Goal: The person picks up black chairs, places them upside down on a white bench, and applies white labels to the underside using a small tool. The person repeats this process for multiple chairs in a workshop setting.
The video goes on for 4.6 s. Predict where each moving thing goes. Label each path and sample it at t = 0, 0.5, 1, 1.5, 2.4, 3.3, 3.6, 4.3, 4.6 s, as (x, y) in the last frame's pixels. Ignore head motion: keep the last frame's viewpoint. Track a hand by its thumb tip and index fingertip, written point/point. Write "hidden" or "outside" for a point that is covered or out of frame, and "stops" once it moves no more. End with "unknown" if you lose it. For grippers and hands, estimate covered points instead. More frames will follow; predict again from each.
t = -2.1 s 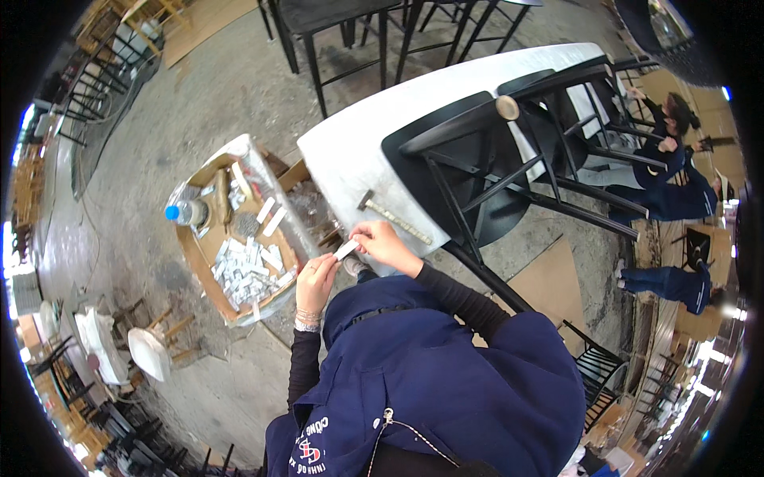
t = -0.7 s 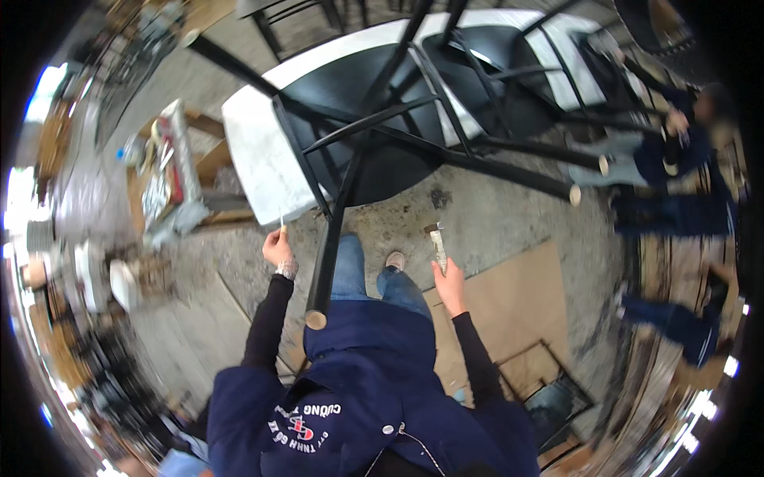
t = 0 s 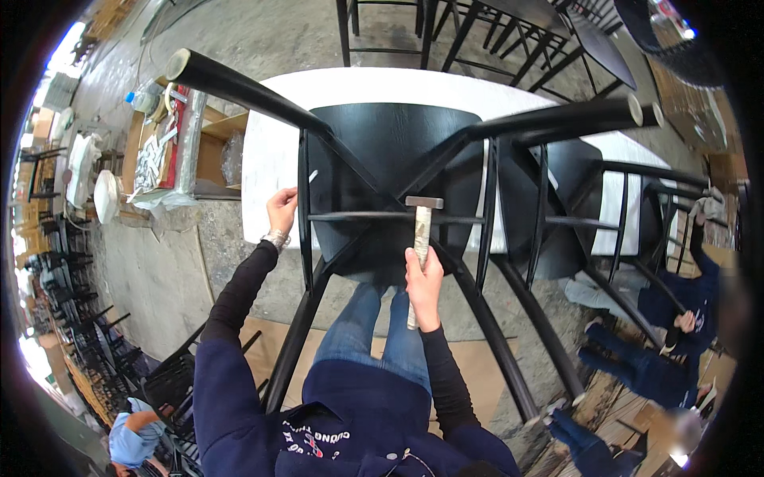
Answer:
white label: (312, 176) (362, 166) stops
small hammer: (421, 242) (422, 116) (419, 166) (416, 175) (394, 161) (403, 149) (405, 156) (447, 161) (418, 149)
left hand: (301, 194)/(300, 192) (344, 170)/(346, 165) (351, 159)/(350, 158) (352, 156)/(351, 158) (355, 157)/(365, 134) (350, 171)/(335, 137) (365, 183)/(356, 153) (364, 180)/(361, 155) (360, 179)/(347, 149)
right hand: (410, 247)/(411, 258) (413, 130)/(421, 137) (420, 179)/(425, 170) (418, 187)/(422, 177) (396, 175)/(404, 166) (390, 167)/(395, 158) (411, 172)/(418, 164) (415, 183)/(418, 171) (413, 171)/(419, 161)

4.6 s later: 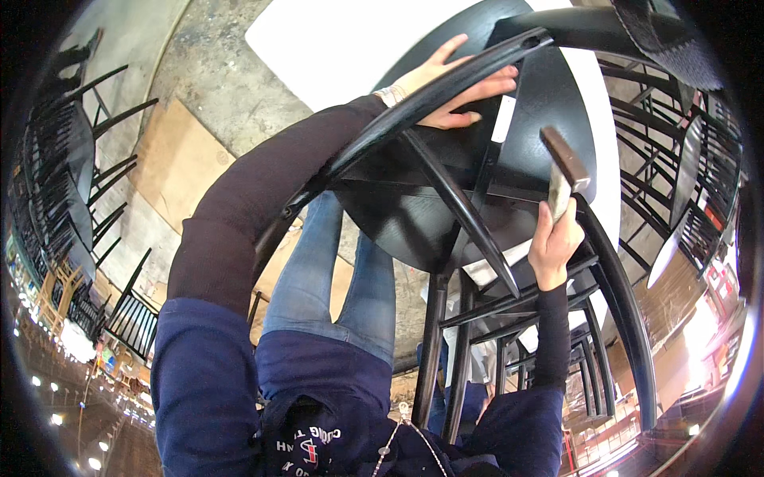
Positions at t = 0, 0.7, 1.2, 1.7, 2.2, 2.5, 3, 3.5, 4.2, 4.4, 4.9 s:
small hammer: (560, 187) (470, 133) hidden hidden hidden hidden hidden hidden hidden hidden hidden
black spindle-back chair: (477, 188) (477, 188) (477, 188) (505, 268) (467, 235) (468, 284) (519, 320) (539, 317) (554, 390) (559, 387) (543, 350)
left hand: (472, 118)/(508, 85) (430, 182)/(443, 133) unknown
right hand: (538, 202)/(550, 198) (454, 203)/(492, 173) (400, 291)/(413, 281) (424, 362)/(431, 360) (461, 387)/(454, 388) (455, 397)/(449, 398) (468, 417)/(461, 415) (487, 420)/(483, 417) (481, 440)/(478, 435) stops

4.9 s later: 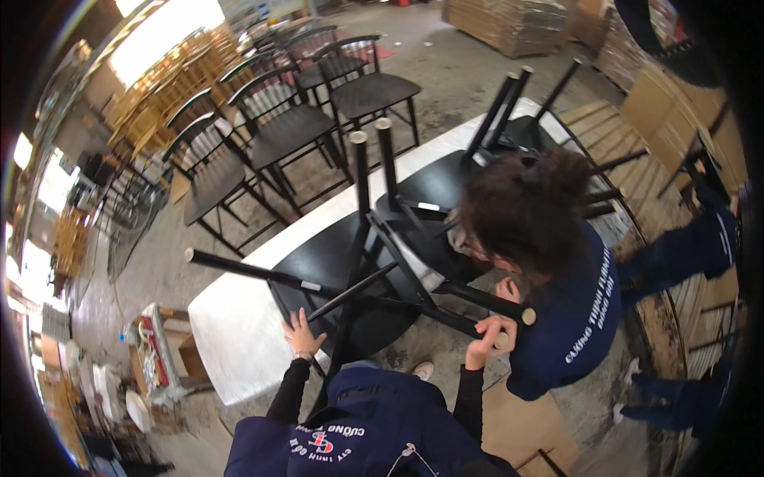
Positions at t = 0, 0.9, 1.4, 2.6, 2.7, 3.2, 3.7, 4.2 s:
black spindle-back chair: (346, 292) (341, 298) (329, 339) (329, 339) (329, 339) (329, 339) hidden hidden
left hand: (324, 338)/(299, 312) (311, 324)/(299, 317) outside outside outside outside outside outside
right hand: (497, 322)/(493, 327) (430, 369)/(431, 369) (339, 398)/(342, 398) outside outside outside outside outside

